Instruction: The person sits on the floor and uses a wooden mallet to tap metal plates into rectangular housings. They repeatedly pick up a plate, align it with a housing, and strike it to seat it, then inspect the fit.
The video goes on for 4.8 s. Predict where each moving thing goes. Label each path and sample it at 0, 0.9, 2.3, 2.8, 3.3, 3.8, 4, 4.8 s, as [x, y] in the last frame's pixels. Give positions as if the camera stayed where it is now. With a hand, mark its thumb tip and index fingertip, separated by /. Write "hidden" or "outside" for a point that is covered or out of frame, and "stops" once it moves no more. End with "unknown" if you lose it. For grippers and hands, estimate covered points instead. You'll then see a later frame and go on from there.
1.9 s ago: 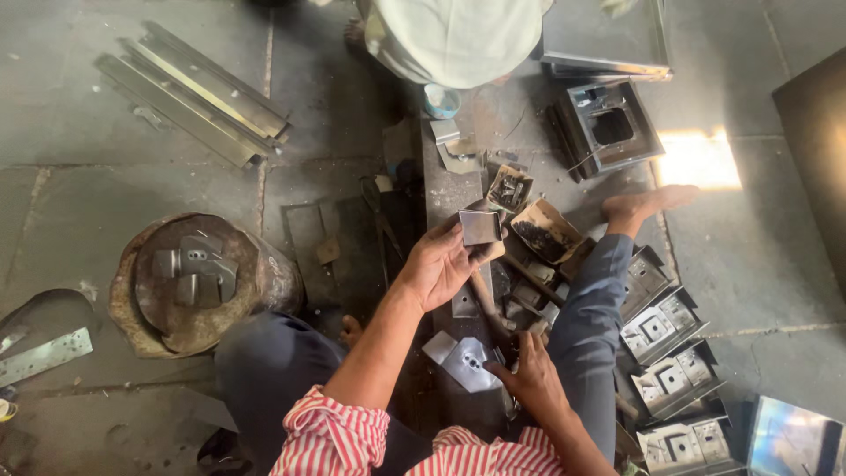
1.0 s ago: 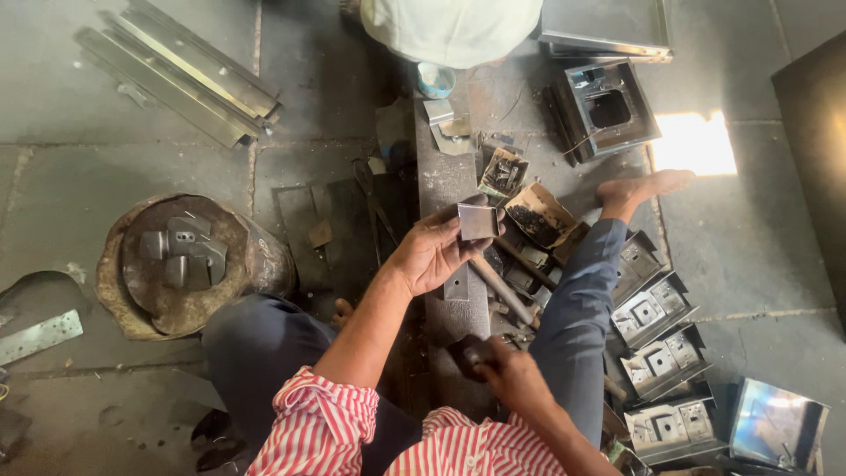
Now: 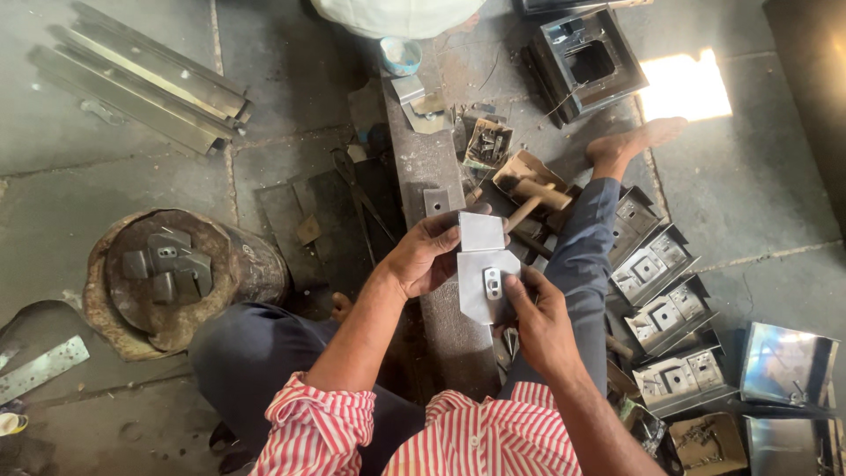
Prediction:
small square metal housing: [478, 230] [477, 227] [470, 234] [400, 202] hidden hidden hidden [402, 216]
tabbed metal plate with oval fitting: [488, 272] [482, 273] [478, 278] [454, 341] hidden hidden hidden [436, 320]
wooden mallet: [534, 202] [534, 202] [534, 202] [534, 202] hidden hidden hidden [470, 217]
left hand: [456, 228]/[481, 201] [455, 230]/[484, 206] [458, 236]/[481, 214] [410, 212]/[406, 203] unknown
right hand: [509, 279]/[501, 272] [503, 275]/[493, 277] [506, 276]/[493, 278] [474, 337]/[482, 317] [422, 259]/[428, 249] [350, 272]/[356, 265] [378, 249]/[385, 245] [474, 272]/[483, 238]

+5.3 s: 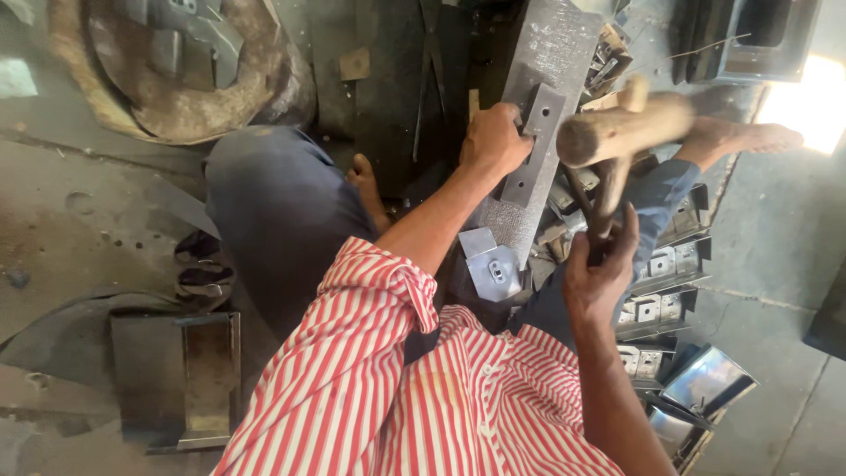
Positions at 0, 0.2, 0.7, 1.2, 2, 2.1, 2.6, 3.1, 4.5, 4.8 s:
small square metal housing: [524, 127] [527, 132] [529, 129] [525, 127] [525, 127] [529, 127] [530, 127] [531, 129] [552, 131] [579, 164]
wooden mallet: [620, 149] [608, 168] [574, 155] [561, 156] [562, 173] [574, 175] [574, 171] [577, 151] [568, 255] [571, 258]
left hand: [532, 142]/[522, 131] [534, 140]/[520, 131] [527, 142]/[519, 127] [524, 141]/[522, 125] [529, 135]/[521, 123] [528, 133]/[519, 122] [526, 136]/[521, 127] [529, 140]/[522, 125] [565, 132]/[556, 122] [567, 149]/[587, 132]
right hand: [579, 233]/[626, 199] [568, 237]/[599, 208] [560, 224]/[593, 184] [556, 229]/[589, 190] [550, 239]/[582, 203] [550, 240]/[584, 206] [550, 239]/[585, 204] [553, 225]/[588, 188] [563, 288]/[576, 257] [532, 303]/[550, 280]

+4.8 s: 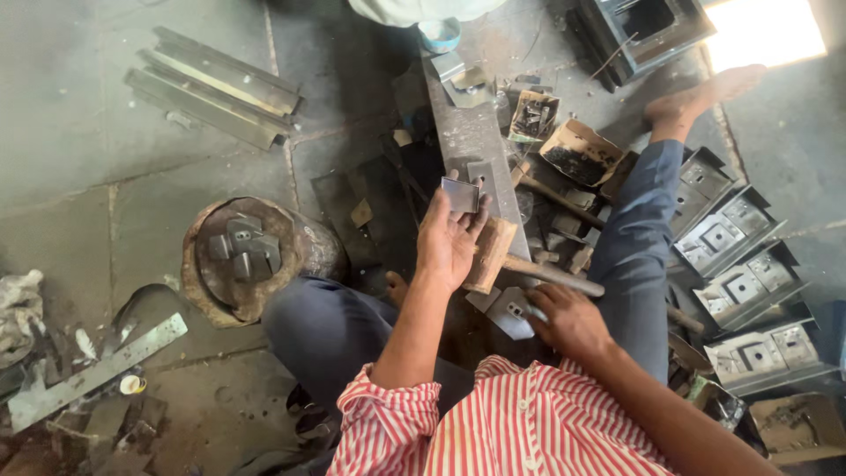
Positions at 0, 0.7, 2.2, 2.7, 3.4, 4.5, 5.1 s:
small square metal housing: [460, 196] [494, 203] [513, 221] [511, 225] [507, 228] [471, 201] [514, 233]
tabbed metal plate with oval fitting: [509, 311] [552, 275] [521, 267] [520, 268] [519, 270] [502, 323] [496, 316]
left hand: [439, 193]/[456, 174] [472, 205]/[495, 181] [492, 224]/[516, 199] [491, 232]/[510, 203] [489, 238]/[507, 206] [471, 206]/[475, 193] [512, 239]/[502, 231]
right hand: [526, 313]/[529, 288] [582, 279]/[579, 272] [553, 262]/[535, 264] [553, 264]/[537, 264] [553, 266]/[537, 267] [523, 316]/[527, 312] [550, 248]/[554, 237]

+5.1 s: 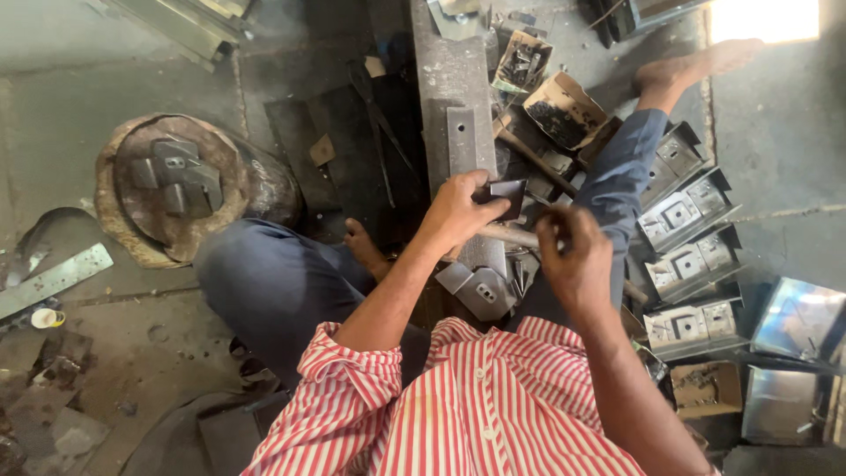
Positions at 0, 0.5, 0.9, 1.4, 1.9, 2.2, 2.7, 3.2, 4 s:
small square metal housing: [505, 198] [505, 212] [505, 210] [505, 209] [500, 210] [505, 177] [493, 161] [516, 190] [516, 186]
tabbed metal plate with oval fitting: [478, 290] [478, 290] [478, 290] [478, 290] [478, 290] [484, 291] [508, 279] [521, 237] [515, 233]
left hand: [503, 206]/[491, 195] [514, 218]/[518, 204] [512, 219]/[515, 204] [515, 219]/[516, 212] [509, 217]/[508, 208] [505, 182]/[505, 163] [468, 162]/[500, 144] [490, 194]/[517, 165] [491, 189]/[524, 161]
right hand: [544, 220]/[549, 207] [529, 192]/[532, 194] [529, 194]/[532, 193] [524, 194]/[527, 194] [517, 194]/[524, 189] [497, 294]/[505, 267] [534, 278]/[536, 273] [544, 236]/[534, 244] [538, 230]/[528, 234]

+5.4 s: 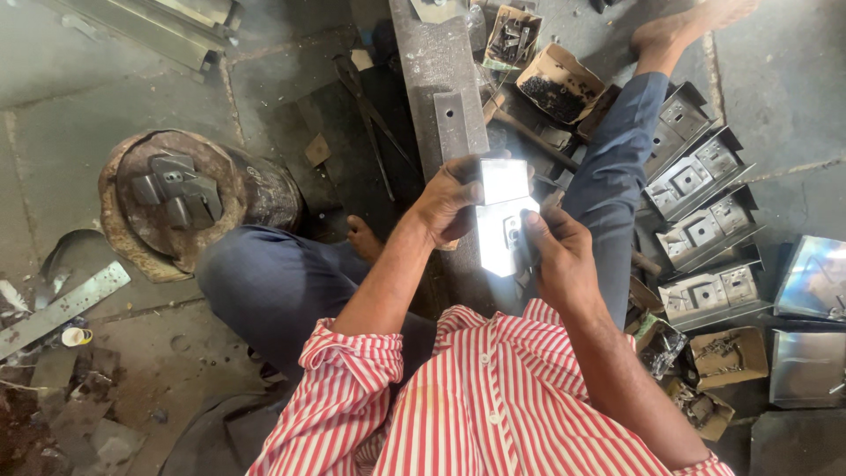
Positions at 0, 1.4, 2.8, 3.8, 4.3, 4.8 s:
small square metal housing: [501, 180] [507, 180] [432, 155] [426, 151] [431, 149] [420, 140]
tabbed metal plate with oval fitting: [506, 225] [509, 228] [476, 288] stops
wooden mallet: hidden hidden [486, 186] [450, 171] [452, 160] [457, 211]
left hand: [484, 193]/[506, 157] [486, 183]/[513, 158] [432, 156]/[424, 150] [433, 156]/[422, 140] [436, 153]/[421, 138] [420, 135]/[409, 126]
right hand: [531, 217]/[518, 216] [532, 215]/[519, 216] [514, 226]/[516, 209] [484, 218]/[485, 175] [482, 212]/[487, 168] [499, 245]/[495, 208]

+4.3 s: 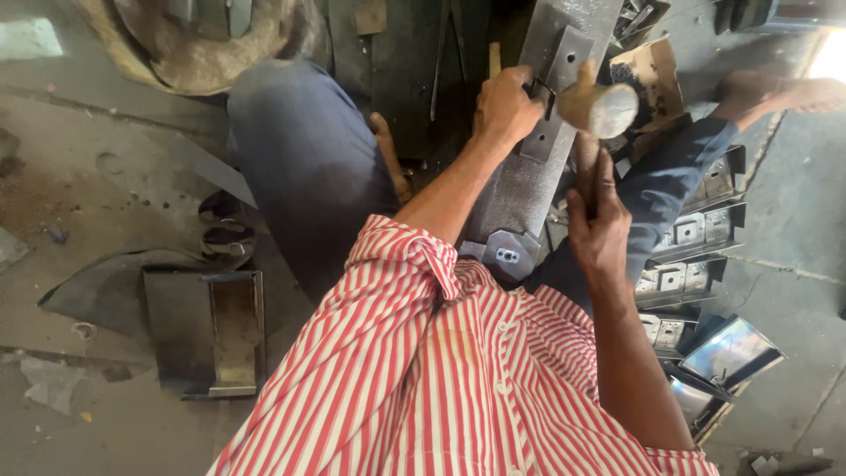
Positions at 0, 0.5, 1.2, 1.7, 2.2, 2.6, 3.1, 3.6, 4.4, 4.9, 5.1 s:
small square metal housing: [539, 95] [538, 79] [610, 78] [647, 111] [671, 147] [674, 147] [678, 148] [678, 149] [564, 82] [552, 111] [559, 112]
tabbed metal plate with oval fitting: [504, 255] [504, 255] [515, 265] [610, 234] [618, 196] [616, 194] [614, 194] [613, 195] [514, 272] [501, 263] [501, 263]
wooden mallet: [594, 124] [560, 180] [560, 217] [560, 217] [560, 217] [560, 217] [560, 217] [560, 217] [560, 217] [541, 210] [633, 181]
left hand: [544, 102]/[533, 77] [543, 74]/[535, 57] [587, 64]/[616, 75] [628, 103]/[666, 91] [652, 136]/[683, 125] [656, 138]/[692, 121] [659, 140]/[699, 121] [656, 142]/[696, 124] [571, 83]/[575, 69] [560, 113]/[555, 94] [560, 114]/[558, 100]
right hand: [575, 192]/[611, 149] [569, 232]/[590, 193] [524, 284]/[543, 243] [646, 262]/[637, 251] [658, 220]/[637, 207] [658, 218]/[639, 205] [657, 217]/[637, 207] [652, 217]/[633, 211] [545, 274]/[545, 257] [571, 249]/[588, 228] [595, 247]/[598, 243]

